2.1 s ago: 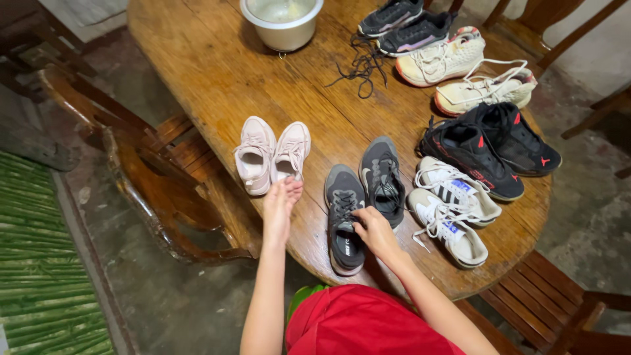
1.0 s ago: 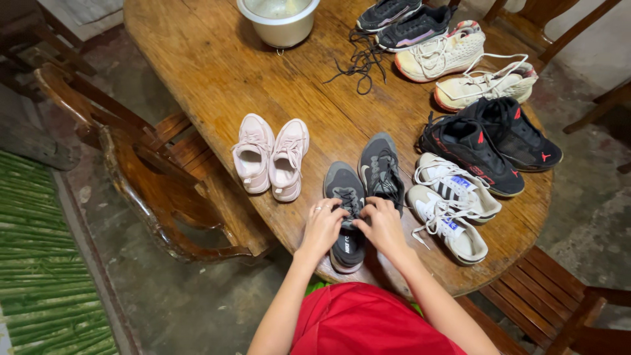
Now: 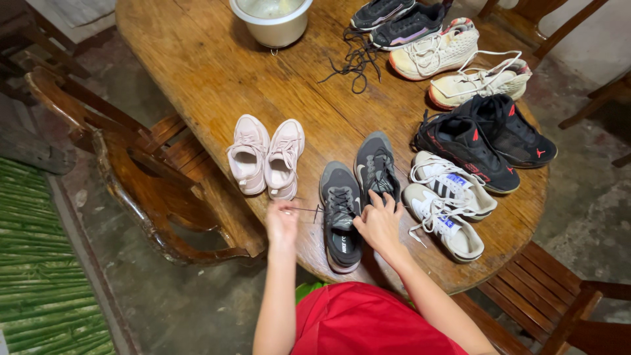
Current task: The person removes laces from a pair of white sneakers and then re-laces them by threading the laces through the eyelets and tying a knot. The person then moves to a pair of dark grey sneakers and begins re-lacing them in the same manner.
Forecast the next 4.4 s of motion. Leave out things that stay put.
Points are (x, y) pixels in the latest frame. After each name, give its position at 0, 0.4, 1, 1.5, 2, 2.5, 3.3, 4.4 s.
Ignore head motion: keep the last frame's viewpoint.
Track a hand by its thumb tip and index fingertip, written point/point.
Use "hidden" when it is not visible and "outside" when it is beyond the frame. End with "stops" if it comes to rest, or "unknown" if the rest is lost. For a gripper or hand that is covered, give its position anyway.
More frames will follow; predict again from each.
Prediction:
left hand: (277, 199)/(277, 200) (292, 210)/(278, 202) (332, 226)/(326, 216) (331, 226)/(326, 218) (342, 215)/(343, 207) (291, 188)/(287, 177) (277, 180)/(270, 176) (332, 220)/(324, 216)
right hand: (358, 221)/(367, 222) (344, 226)/(343, 213) (374, 201)/(378, 200) (339, 227)/(345, 220) (375, 206)/(383, 200) (357, 218)/(365, 222) (355, 220)/(365, 219) (336, 220)/(340, 209)

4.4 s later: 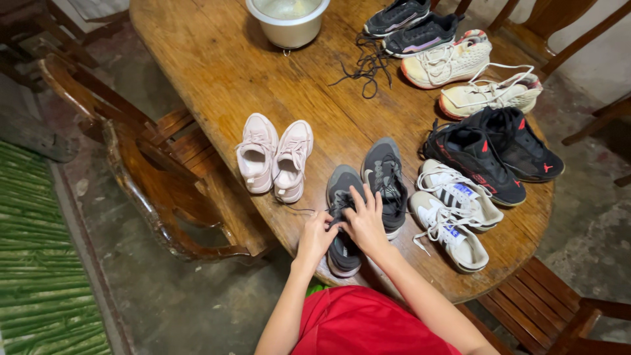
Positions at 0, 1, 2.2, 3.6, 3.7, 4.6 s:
black shoelace: (338, 206) (351, 203) (337, 205) (339, 205) stops
left hand: (337, 226)/(330, 221) (348, 204)/(342, 203) (304, 183)/(303, 180) (335, 224)/(330, 218) stops
right hand: (342, 226)/(346, 214) (359, 223)/(369, 210) (359, 224)/(368, 212) (351, 214)/(354, 208) (369, 198)/(376, 195) (420, 170)/(425, 170)

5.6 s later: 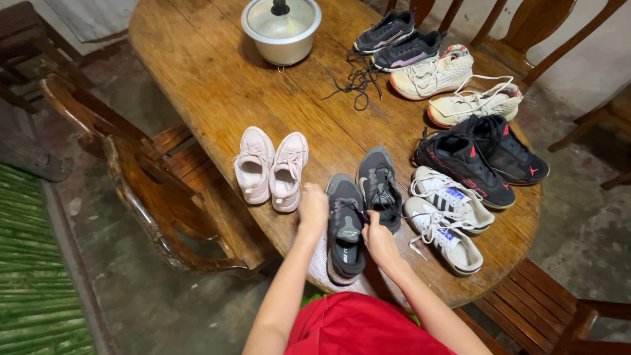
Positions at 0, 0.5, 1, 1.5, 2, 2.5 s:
black shoelace: (342, 209) (351, 209) (334, 206) (319, 208) (330, 207) (328, 206)
left hand: (319, 197)/(316, 194) (352, 211)/(349, 202) (287, 182)/(284, 172) (352, 211)/(350, 204) (290, 176)/(286, 172) (346, 227)/(334, 202)
right hand: (365, 225)/(370, 214) (363, 224)/(368, 212) (364, 224)/(370, 212) (364, 225)/(369, 212) (362, 226)/(367, 213) (349, 214)/(347, 204)

